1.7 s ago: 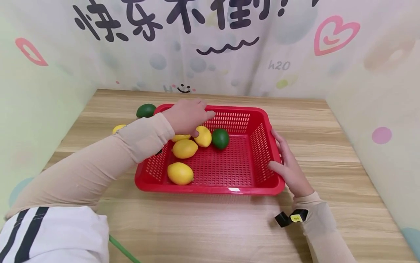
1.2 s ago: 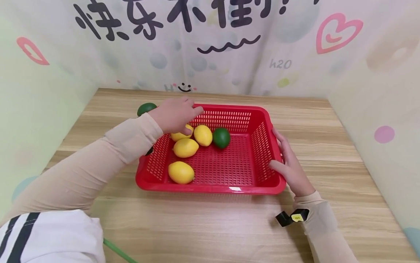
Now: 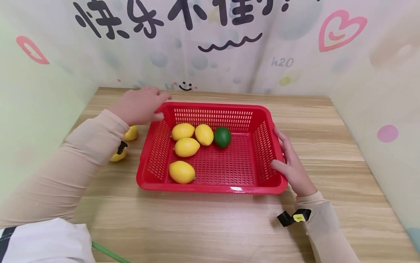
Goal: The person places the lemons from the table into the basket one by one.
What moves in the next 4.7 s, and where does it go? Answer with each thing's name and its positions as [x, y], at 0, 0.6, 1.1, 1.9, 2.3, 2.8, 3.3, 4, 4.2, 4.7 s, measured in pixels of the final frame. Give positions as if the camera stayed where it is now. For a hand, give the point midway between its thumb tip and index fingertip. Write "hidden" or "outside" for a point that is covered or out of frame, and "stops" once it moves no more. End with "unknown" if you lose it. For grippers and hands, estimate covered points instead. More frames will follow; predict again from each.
yellow lemon: [129, 132] [129, 132] [129, 132] [129, 132] [129, 132] [127, 131] [129, 131] [127, 120] [127, 116] [132, 109]
left hand: [166, 109] [145, 111] [130, 116] [124, 128] [126, 130] [128, 132] [129, 133] [128, 122] [128, 118] [132, 110]

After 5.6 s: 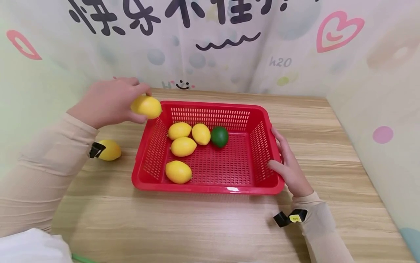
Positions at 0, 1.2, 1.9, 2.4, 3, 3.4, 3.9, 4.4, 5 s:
yellow lemon: [147, 107] [179, 117] [189, 125] [195, 123] [204, 119] [212, 121] [220, 124] [224, 124] [231, 128]
left hand: [148, 108] [179, 117] [189, 125] [196, 125] [206, 120] [212, 121] [221, 125] [226, 124] [233, 127]

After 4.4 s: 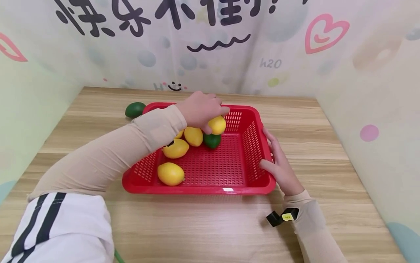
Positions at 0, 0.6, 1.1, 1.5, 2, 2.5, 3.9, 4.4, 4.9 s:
yellow lemon: [216, 125] [222, 128] [227, 130] [231, 134] [232, 135] [231, 137] stops
left hand: [218, 125] [224, 127] [230, 129] [233, 133] [233, 134] [234, 136] [231, 135] [228, 134] [219, 132]

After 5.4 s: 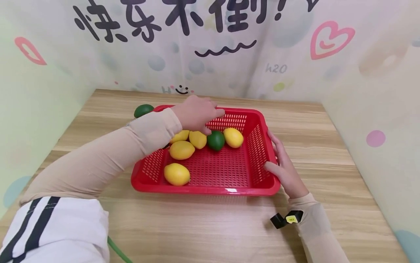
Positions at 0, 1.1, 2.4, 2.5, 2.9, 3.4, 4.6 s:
left hand: [215, 126] [180, 117] [140, 108] [139, 109] [140, 109] [141, 110] [147, 112]

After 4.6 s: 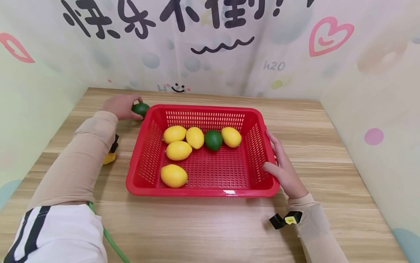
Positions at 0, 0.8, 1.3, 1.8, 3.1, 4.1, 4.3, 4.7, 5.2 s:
green lemon: [140, 110] [136, 106] [131, 97] [129, 94] [151, 95] [170, 111] [174, 115] [178, 120] [181, 124]
left hand: [142, 111] [138, 106] [133, 97] [131, 95] [153, 97] [171, 113] [175, 118] [179, 123] [182, 128]

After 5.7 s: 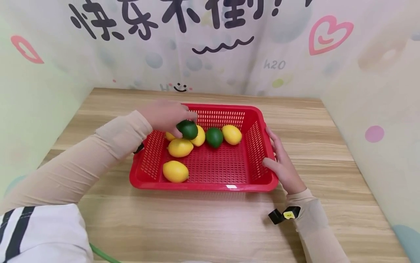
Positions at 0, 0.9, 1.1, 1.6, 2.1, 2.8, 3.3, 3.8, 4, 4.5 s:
green lemon: [187, 129] [195, 140] [197, 141] [200, 145] [200, 147] [202, 148] [203, 152] stops
left hand: [188, 133] [196, 143] [197, 144] [200, 147] [201, 149] [202, 151] [203, 154] stops

